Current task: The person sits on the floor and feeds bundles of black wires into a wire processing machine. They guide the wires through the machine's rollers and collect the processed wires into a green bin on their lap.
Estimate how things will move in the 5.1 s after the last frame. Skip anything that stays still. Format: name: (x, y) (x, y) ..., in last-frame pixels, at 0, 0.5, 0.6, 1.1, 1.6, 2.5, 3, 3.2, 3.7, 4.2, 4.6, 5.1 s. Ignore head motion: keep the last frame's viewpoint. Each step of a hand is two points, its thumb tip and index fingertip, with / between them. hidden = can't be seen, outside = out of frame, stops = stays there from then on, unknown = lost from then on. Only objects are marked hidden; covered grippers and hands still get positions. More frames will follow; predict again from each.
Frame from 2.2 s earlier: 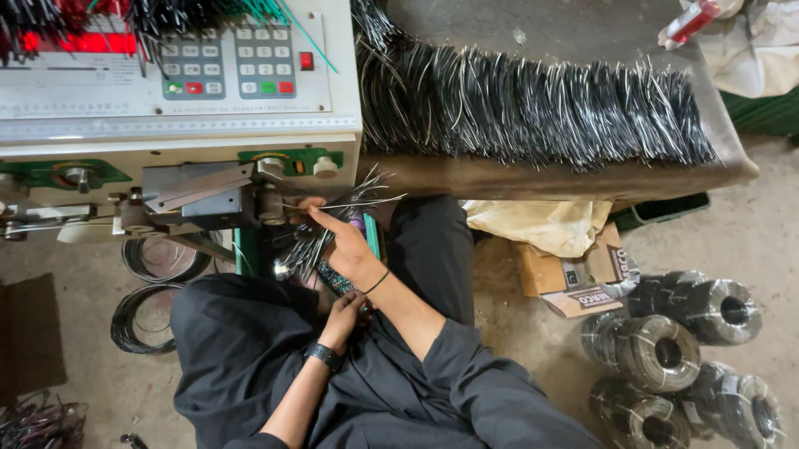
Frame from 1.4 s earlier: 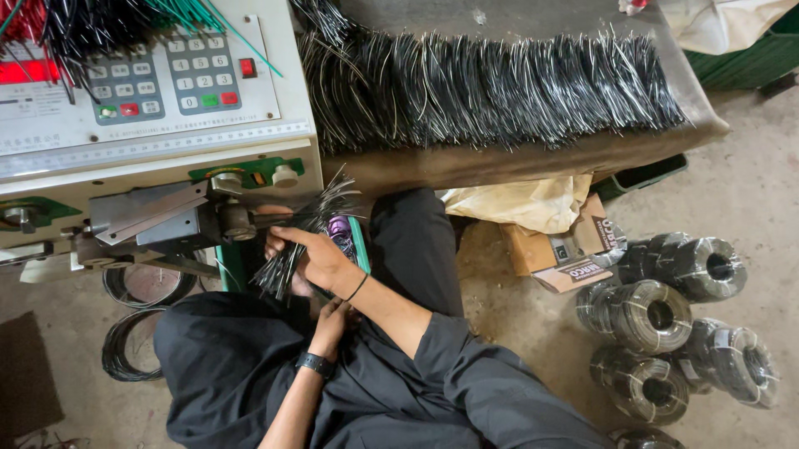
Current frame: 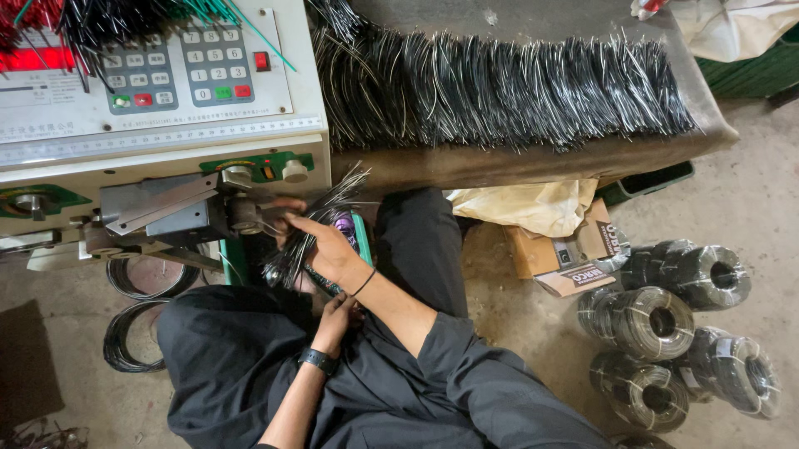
bundle of cut black wires: (315, 224) (323, 215) (324, 217) (322, 216) (321, 217) (306, 235) (305, 236) (305, 238) (286, 246) (283, 234) (280, 254) (261, 255)
left hand: (354, 292)/(362, 296) (359, 287)/(367, 291) (359, 288)/(367, 290) (357, 285)/(366, 286) (357, 288)/(364, 291) (346, 295)/(354, 301) (347, 298)/(355, 304) (347, 296)/(353, 298) (334, 303)/(341, 308) (330, 296)/(339, 303) (329, 314)/(340, 318) (318, 313)/(331, 320)
right hand: (295, 216)/(285, 216) (302, 207)/(291, 203) (298, 212)/(286, 205) (299, 206)/(292, 209) (298, 211)/(287, 203) (290, 226)/(283, 223) (292, 230)/(284, 223) (289, 229)/(281, 227) (274, 240)/(266, 233) (261, 225)/(250, 211) (261, 241)/(254, 234) (244, 244)/(237, 234)

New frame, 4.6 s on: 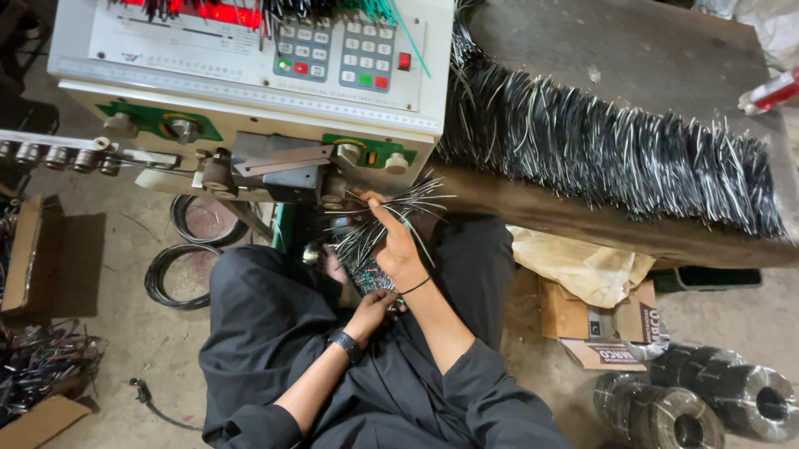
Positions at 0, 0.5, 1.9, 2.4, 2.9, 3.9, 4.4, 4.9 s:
bundle of cut black wires: (385, 223) (372, 219) (368, 223) (370, 221) stops
right hand: (374, 207)/(367, 199) (362, 205)/(356, 195) (356, 211)/(347, 192) (357, 209)/(349, 191) (357, 204)/(348, 190) (354, 205)/(346, 187) (358, 206)/(349, 188) (360, 205)/(356, 196)

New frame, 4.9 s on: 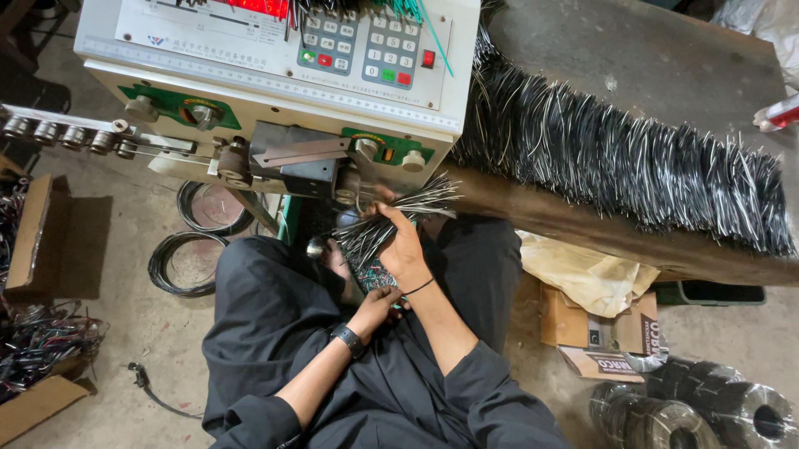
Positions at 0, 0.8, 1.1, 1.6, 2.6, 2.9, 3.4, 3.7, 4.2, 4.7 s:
bundle of cut black wires: (391, 218) (394, 218) (395, 216) (401, 215) (405, 213) stops
right hand: (382, 207)/(378, 199) (390, 202)/(383, 195) (385, 202)/(383, 195) (392, 202)/(390, 193) (396, 201)/(394, 191) (399, 203)/(393, 189) (396, 201)/(391, 184) (394, 200)/(393, 191) (399, 205)/(396, 192) (400, 200)/(400, 190)

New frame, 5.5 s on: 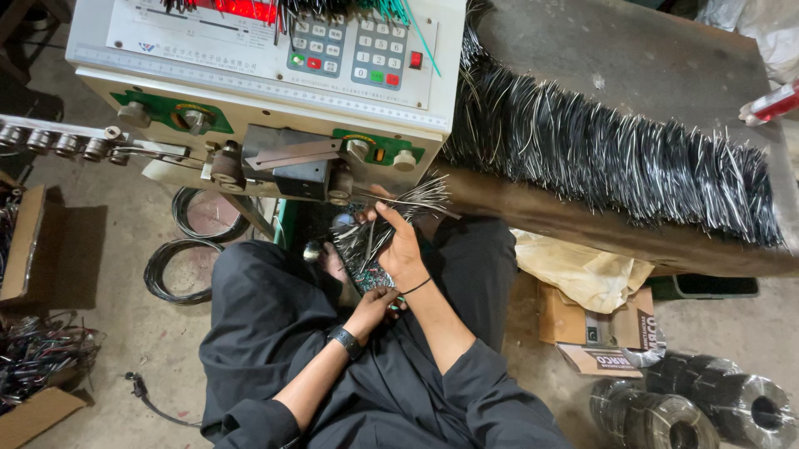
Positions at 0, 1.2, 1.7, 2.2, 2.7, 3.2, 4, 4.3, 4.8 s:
right hand: (379, 206)/(372, 189) (381, 206)/(378, 199) (383, 205)/(380, 198) (383, 206)/(382, 198) (385, 208)/(384, 201) (383, 209)/(378, 204) (381, 208)/(374, 212) (386, 209)/(385, 201) (382, 210)/(379, 201)

